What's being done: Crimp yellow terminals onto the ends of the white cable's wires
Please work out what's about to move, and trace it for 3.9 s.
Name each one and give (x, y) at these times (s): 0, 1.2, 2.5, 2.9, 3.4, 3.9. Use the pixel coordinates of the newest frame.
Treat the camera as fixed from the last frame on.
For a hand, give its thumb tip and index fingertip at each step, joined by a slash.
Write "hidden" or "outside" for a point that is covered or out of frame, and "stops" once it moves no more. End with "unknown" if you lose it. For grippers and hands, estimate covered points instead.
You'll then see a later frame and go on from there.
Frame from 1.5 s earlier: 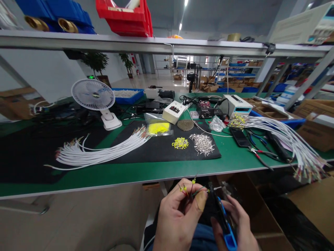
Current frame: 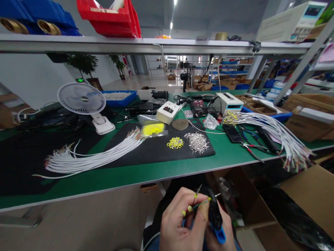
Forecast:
blue-handled crimping tool: (216, 218) (203, 214) (232, 195) (231, 194) (228, 194) (223, 195)
white multi-wire cable: (187, 216) (174, 188) (131, 162) (128, 163) stops
left hand: (203, 200)/(208, 206) (177, 181)/(183, 177) (185, 157)/(183, 155) (178, 149)/(176, 148) (178, 148)/(175, 146) (185, 190)/(190, 179)
right hand: (202, 215)/(200, 207) (195, 220)/(192, 203) (223, 207)/(215, 195) (223, 203)/(213, 195) (220, 204)/(210, 197) (211, 202)/(209, 187)

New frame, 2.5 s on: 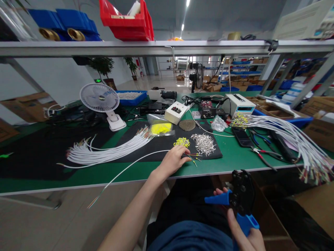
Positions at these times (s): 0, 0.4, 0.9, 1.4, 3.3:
blue-handled crimping tool: (241, 201) (239, 200) (236, 199) (230, 200) hidden
left hand: (192, 158)/(190, 155) (185, 150)/(183, 148) (185, 148)/(182, 146) (191, 190)/(196, 181) (187, 192)/(190, 191)
right hand: (229, 213)/(221, 199) (230, 209)/(219, 199) (227, 209)/(216, 201) (217, 205)/(216, 190) unknown

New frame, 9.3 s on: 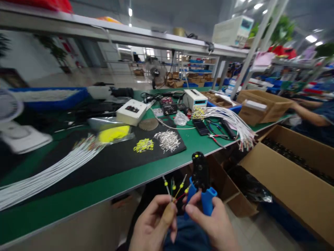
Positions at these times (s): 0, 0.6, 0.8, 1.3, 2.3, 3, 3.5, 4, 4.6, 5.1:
blue-handled crimping tool: (201, 181) (203, 179) (200, 178) (191, 182) hidden hidden hidden (165, 223) (167, 223) (170, 222)
white multi-wire cable: (174, 201) (169, 212) (168, 218) (160, 228) (117, 228) (116, 228) (114, 230) (117, 232) (115, 242) (119, 239)
yellow terminal: (197, 155) (203, 149) (202, 149) (192, 150) hidden hidden hidden hidden hidden hidden
left hand: (176, 208)/(175, 208) (169, 212)/(172, 212) (167, 216)/(172, 217) (176, 231)/(177, 217) (137, 202)/(139, 201) (138, 202)/(139, 204) (137, 204)/(139, 205) (132, 210)/(140, 207) (133, 216)/(140, 226) (137, 215)/(142, 229)
right hand: (187, 209)/(190, 208) (185, 204)/(188, 203) (185, 201)/(187, 199) (174, 208)/(178, 208) unknown

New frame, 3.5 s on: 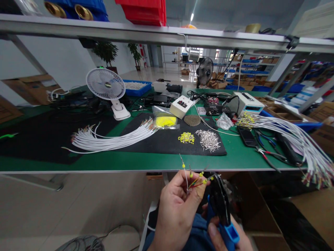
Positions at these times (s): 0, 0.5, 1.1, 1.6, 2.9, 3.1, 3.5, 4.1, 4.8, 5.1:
blue-handled crimping tool: hidden (215, 211) (217, 212) (218, 213) (214, 212) (217, 217) (215, 211) (241, 179) (235, 154) (241, 156)
white multi-wire cable: (188, 192) (183, 195) (186, 201) (189, 200) (194, 199) (195, 203) (189, 197) (184, 194) (186, 201) (201, 218)
left hand: (206, 181)/(205, 183) (195, 184)/(198, 186) (200, 190)/(202, 200) (203, 190)/(203, 203) (209, 196)/(211, 201) (211, 200)/(213, 204) (205, 193)/(207, 197) (198, 185)/(200, 187) (200, 193)/(203, 195) (207, 208)/(217, 206)

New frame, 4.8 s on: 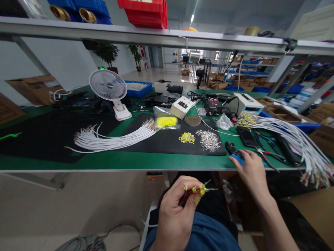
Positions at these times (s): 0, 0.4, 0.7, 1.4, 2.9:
white multi-wire cable: (187, 197) (201, 213) (207, 213) (216, 213) (204, 206)
left hand: (200, 190)/(204, 191) (207, 204)/(217, 201) (210, 210)/(220, 202) unknown
right hand: (232, 157)/(238, 153) (230, 210)/(227, 206) (231, 211)/(229, 209) (240, 212)/(238, 210) (198, 249)/(196, 224)

